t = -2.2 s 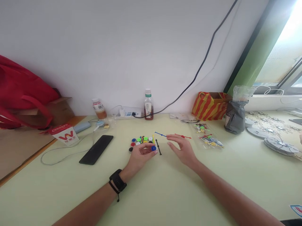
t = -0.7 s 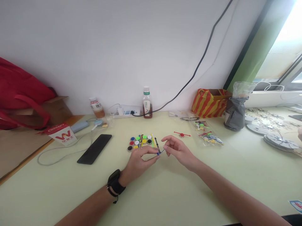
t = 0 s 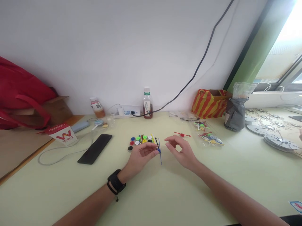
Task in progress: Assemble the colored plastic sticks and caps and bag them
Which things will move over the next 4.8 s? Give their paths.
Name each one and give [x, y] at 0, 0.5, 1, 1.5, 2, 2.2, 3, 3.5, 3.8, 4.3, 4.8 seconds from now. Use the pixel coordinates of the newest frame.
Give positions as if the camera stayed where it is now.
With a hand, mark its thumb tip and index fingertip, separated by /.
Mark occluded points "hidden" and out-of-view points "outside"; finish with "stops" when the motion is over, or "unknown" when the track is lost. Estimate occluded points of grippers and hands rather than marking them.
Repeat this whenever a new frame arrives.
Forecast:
blue round cap: [159, 151] [158, 150] [159, 151] [159, 151] [159, 151] [167, 142] [175, 137] [176, 136] [181, 136] [185, 135] [185, 135]
blue plastic stick: [160, 152] [159, 151] [160, 152] [160, 152] [160, 151] [166, 139] [173, 135] [174, 134] [180, 133] [183, 133] [186, 134]
black round cap: [150, 141] [150, 141] [150, 141] [150, 141] [150, 141] [150, 142] [150, 143] [151, 147] [151, 149] stops
left hand: [159, 153]/[158, 148] [158, 152]/[156, 147] [158, 153]/[158, 148] [158, 152]/[157, 147] [160, 155]/[159, 150] [153, 146]/[152, 142] [149, 148]/[152, 144] [151, 151]/[154, 146] [151, 151]/[154, 150] stops
right hand: [168, 143]/[165, 139] [166, 147]/[171, 159] [162, 152]/[161, 152] [164, 148]/[169, 159] [161, 153]/[161, 154] [169, 144]/[169, 144] [178, 137]/[176, 139] [178, 137]/[177, 138] [184, 136]/[183, 138] [187, 136]/[186, 137] [169, 146]/[163, 142]

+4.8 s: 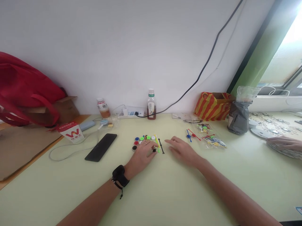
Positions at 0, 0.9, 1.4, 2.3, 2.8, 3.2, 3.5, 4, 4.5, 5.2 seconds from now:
black round cap: [154, 150] [156, 147] [161, 150] [162, 154] [163, 150] stops
black plastic stick: [161, 146] [172, 145] [159, 150] [163, 153] stops
left hand: [156, 152]/[158, 151] [161, 153]/[158, 146] [165, 156]/[164, 149] [165, 159]/[166, 156] [163, 154]/[162, 149] stops
right hand: [172, 147]/[166, 142] [172, 145]/[169, 144] [166, 151]/[166, 150] [167, 150]/[167, 147] [171, 148]/[166, 141] [169, 148]/[172, 154] [166, 152]/[165, 150] [169, 148]/[178, 162] [170, 147]/[174, 160] [167, 154]/[164, 141]

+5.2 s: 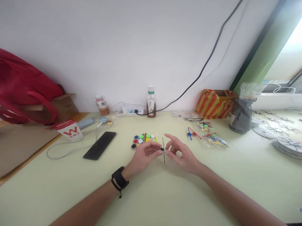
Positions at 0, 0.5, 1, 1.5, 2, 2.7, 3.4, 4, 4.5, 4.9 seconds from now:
black round cap: [162, 149] [162, 150] [162, 149] [162, 149] [162, 149] [163, 149] [173, 148] [179, 141] [184, 136] [184, 136]
black plastic stick: [164, 150] [163, 151] [164, 149] [163, 149] [164, 150] [165, 150] [172, 145] [178, 141] [185, 136] [185, 136]
yellow round cap: [148, 140] [148, 140] [148, 140] [148, 140] [148, 140] [148, 140] [148, 142] [155, 149] [157, 150] [158, 149]
yellow plastic stick: [157, 137] [157, 137] [157, 137] [157, 137] [157, 137] [157, 137] [157, 137] [157, 137] [162, 139] [162, 140]
left hand: [162, 153]/[162, 148] [163, 153]/[162, 148] [162, 153]/[162, 148] [162, 153]/[162, 148] [162, 153]/[162, 148] [163, 154]/[163, 149] [151, 144]/[152, 143] [156, 152]/[159, 150] [157, 152]/[162, 150] [159, 151]/[160, 149]
right hand: [167, 153]/[164, 140] [166, 152]/[166, 149] [168, 148]/[165, 142] [166, 151]/[162, 145] [170, 149]/[168, 153] [165, 152]/[164, 152] [178, 150]/[179, 151] [180, 139]/[176, 135] [168, 151]/[164, 145] [170, 150]/[166, 147]

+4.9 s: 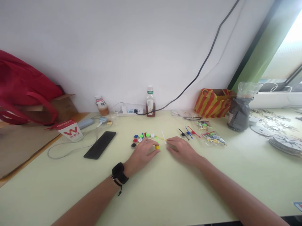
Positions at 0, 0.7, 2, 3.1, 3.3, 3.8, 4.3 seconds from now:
yellow round cap: [157, 148] [159, 146] [163, 149] [163, 148] [173, 137] [174, 147] [179, 135]
yellow plastic stick: [161, 139] [158, 148] [165, 153] [164, 149] [172, 138] [170, 145] [177, 135]
green round cap: [148, 135] [148, 135] [148, 135] [148, 135] [150, 137] [153, 143] [157, 149]
left hand: [158, 150]/[159, 148] [161, 151]/[161, 145] [162, 152]/[163, 148] [163, 153]/[162, 148] [155, 145]/[154, 136] [156, 149]/[155, 138] [157, 152]/[162, 149]
right hand: [169, 148]/[166, 146] [166, 147]/[165, 146] [172, 143]/[168, 134] [165, 150]/[166, 152] [175, 139]/[174, 140] [177, 147]/[177, 149] [180, 137]/[177, 137]

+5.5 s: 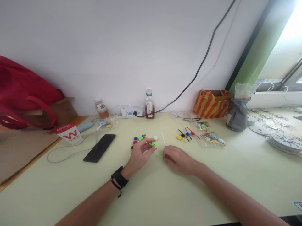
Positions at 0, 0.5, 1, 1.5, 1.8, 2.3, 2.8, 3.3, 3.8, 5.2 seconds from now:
green round cap: [154, 144] [155, 145] [159, 148] [161, 150] [161, 151] [160, 152] [160, 154] [164, 154] [162, 150] [172, 150]
green plastic stick: [159, 156] [170, 146] [158, 150] [160, 151] [160, 152] [160, 153] [161, 153] [164, 156] [163, 154] [169, 148]
left hand: [157, 148]/[156, 142] [159, 149]/[158, 143] [163, 154]/[163, 147] [162, 155]/[165, 150] [162, 156]/[166, 151] [161, 156]/[164, 151] [161, 156]/[163, 155] [163, 158]/[167, 153] [161, 152]/[161, 148] [162, 155]/[161, 140]
right hand: [167, 158]/[166, 161] [172, 142]/[168, 143] [166, 151]/[166, 150] [165, 154]/[165, 154] [166, 155]/[165, 156] [165, 154]/[166, 154] [166, 150]/[166, 150] [167, 146]/[166, 145] [169, 149]/[166, 144] [176, 151]/[177, 153]

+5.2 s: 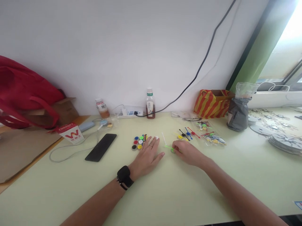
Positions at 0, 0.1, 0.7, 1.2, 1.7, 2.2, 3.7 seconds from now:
green round cap: [172, 150] [173, 150] [176, 144] [178, 139] stops
green plastic stick: [170, 148] [170, 148] [174, 138] [177, 138] stops
white round cap: [157, 137] [157, 139] [161, 146] [158, 153] [156, 149] [157, 144] [162, 156]
white plastic stick: [164, 138] [164, 138] [164, 138] [169, 141] [169, 147] [163, 147] [167, 154]
left hand: [163, 155]/[161, 140] [163, 155]/[162, 141] [161, 157]/[164, 146] [159, 155]/[160, 155] [159, 151]/[159, 149] [160, 152]/[159, 143] [164, 159]/[165, 157]
right hand: [177, 151]/[177, 153] [177, 151]/[177, 153] [177, 142]/[174, 141] [170, 151]/[169, 149] [172, 150]/[169, 150] [170, 151]/[170, 153] [166, 145]/[167, 149]

